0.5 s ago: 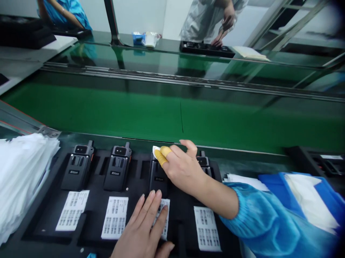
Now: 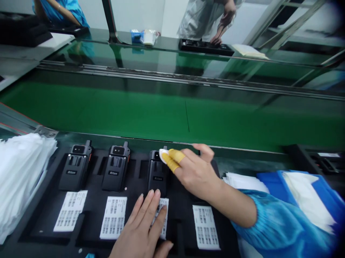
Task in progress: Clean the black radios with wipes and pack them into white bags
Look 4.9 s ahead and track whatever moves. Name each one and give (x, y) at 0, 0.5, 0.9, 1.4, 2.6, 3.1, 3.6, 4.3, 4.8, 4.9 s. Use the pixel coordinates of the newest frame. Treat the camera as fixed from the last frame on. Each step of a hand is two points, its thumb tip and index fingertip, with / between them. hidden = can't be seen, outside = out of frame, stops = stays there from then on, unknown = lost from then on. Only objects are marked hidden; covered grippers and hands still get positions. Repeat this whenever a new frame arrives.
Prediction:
small white wipe: (163, 154) (177, 151) (165, 161) (163, 162) (154, 153) (180, 158) (152, 179) (153, 180) (169, 177) (159, 178)
left hand: (164, 234)/(168, 208) (167, 234)/(167, 208) (166, 233)/(167, 209) (171, 237)/(166, 209) (170, 237)/(166, 211) (167, 235)/(167, 212) (167, 237)/(168, 210) (171, 243)/(167, 213) stops
right hand: (174, 161)/(171, 164) (186, 159)/(182, 164) (177, 160)/(174, 168) (180, 163)/(173, 169) (165, 160)/(166, 167) (192, 169)/(186, 173) (164, 191)/(162, 195) (165, 193)/(161, 193) (180, 189)/(173, 188) (169, 190)/(165, 190)

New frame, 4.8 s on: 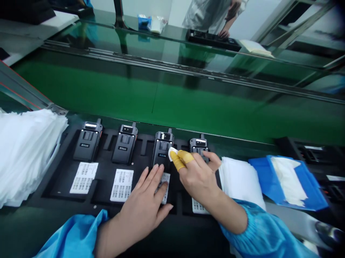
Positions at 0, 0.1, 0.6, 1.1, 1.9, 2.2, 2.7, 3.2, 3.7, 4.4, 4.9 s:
small white wipe: (172, 153) (163, 154) (177, 154) (178, 156) (244, 148) (249, 143) (220, 142) (197, 141) (197, 137) (196, 139) (208, 153)
left hand: (170, 203)/(168, 184) (171, 203)/(169, 183) (169, 202)/(168, 185) (169, 201)/(170, 188) (168, 201)/(171, 190) (205, 229)/(208, 205) (220, 221)/(209, 181) (217, 214)/(208, 184) (213, 210)/(207, 184) (209, 209)/(207, 184) (214, 206)/(208, 187)
right hand: (181, 162)/(175, 162) (172, 162)/(168, 164) (188, 163)/(182, 168) (185, 163)/(180, 168) (272, 167)/(255, 173) (274, 158)/(255, 160) (237, 149)/(227, 156) (208, 146)/(203, 151) (209, 143)/(202, 143) (205, 146)/(202, 150) (220, 161)/(211, 161)

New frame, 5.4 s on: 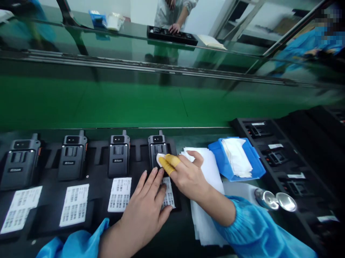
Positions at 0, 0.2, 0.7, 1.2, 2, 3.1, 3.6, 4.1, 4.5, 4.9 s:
small white wipe: (160, 158) (160, 159) (175, 145) (169, 135) (157, 145) (164, 137) (172, 141) (328, 223) (269, 206) (306, 201)
left hand: (172, 204)/(168, 185) (171, 203)/(168, 185) (170, 202)/(168, 186) (171, 204)/(167, 186) (171, 204)/(167, 186) (172, 204)/(166, 186) (168, 203)/(166, 187) (167, 197)/(165, 184) (169, 213)/(166, 201) (157, 205)/(159, 193)
right hand: (170, 165)/(164, 166) (169, 165)/(166, 167) (187, 150)/(180, 155) (174, 140)/(169, 146) (175, 148)/(170, 153) (173, 141)/(169, 148) (184, 147)/(176, 154) outside/(332, 245) (281, 230)/(267, 222) (311, 225)/(291, 210)

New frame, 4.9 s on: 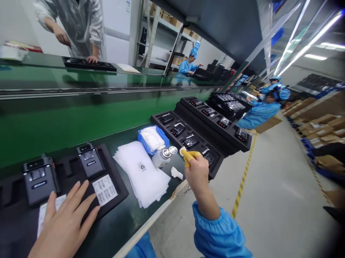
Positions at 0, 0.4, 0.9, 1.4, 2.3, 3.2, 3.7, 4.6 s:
small white wipe: (183, 151) (161, 149) (84, 157) (85, 157) (95, 148) (97, 148) (97, 147) (43, 174)
left hand: (94, 207)/(98, 198) (100, 209)/(102, 194) (108, 212)/(104, 189) (107, 211)/(104, 189) (105, 209)/(104, 188) (105, 208)/(104, 189) (103, 208)/(104, 191) (56, 237)/(55, 213)
right hand: (187, 162)/(182, 160) (169, 159)/(166, 165) (93, 159)/(91, 162) (93, 160)/(94, 164) (101, 152)/(101, 159) (101, 151)/(102, 157) (102, 150)/(101, 153) (53, 174)/(53, 177)

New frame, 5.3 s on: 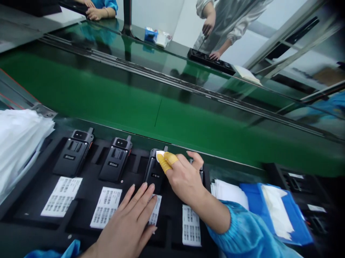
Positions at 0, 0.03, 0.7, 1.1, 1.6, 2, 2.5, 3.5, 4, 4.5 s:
small white wipe: (160, 155) (158, 153) (163, 154) (163, 154) (122, 145) (131, 145) (131, 136) (135, 142) (129, 148) (126, 143)
left hand: (150, 219)/(158, 199) (150, 219)/(158, 199) (149, 219)/(158, 199) (148, 221)/(158, 201) (111, 214)/(117, 194) (113, 210)/(118, 189) stops
right hand: (169, 162)/(166, 167) (167, 162)/(164, 168) (173, 161)/(169, 164) (177, 161)/(171, 165) (131, 149)/(127, 151) (137, 148)/(136, 151) (136, 142)/(134, 145) (142, 145)/(142, 154) (138, 152)/(139, 158) (133, 147)/(135, 154)

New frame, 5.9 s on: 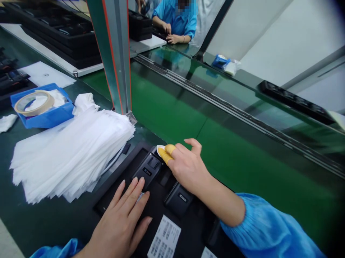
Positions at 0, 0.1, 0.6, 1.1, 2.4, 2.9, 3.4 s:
small white wipe: (160, 150) (167, 154) (168, 154) (145, 172) (224, 222) outside (233, 231)
left hand: (145, 215)/(151, 194) (146, 214)/(150, 195) (145, 216)/(150, 197) (146, 218)/(149, 198) outside/(184, 230) outside/(199, 248) outside
right hand: (168, 156)/(169, 163) (178, 159)/(177, 166) (176, 161)/(175, 168) (153, 183)/(153, 190) (248, 254)/outside outside (246, 255)/outside

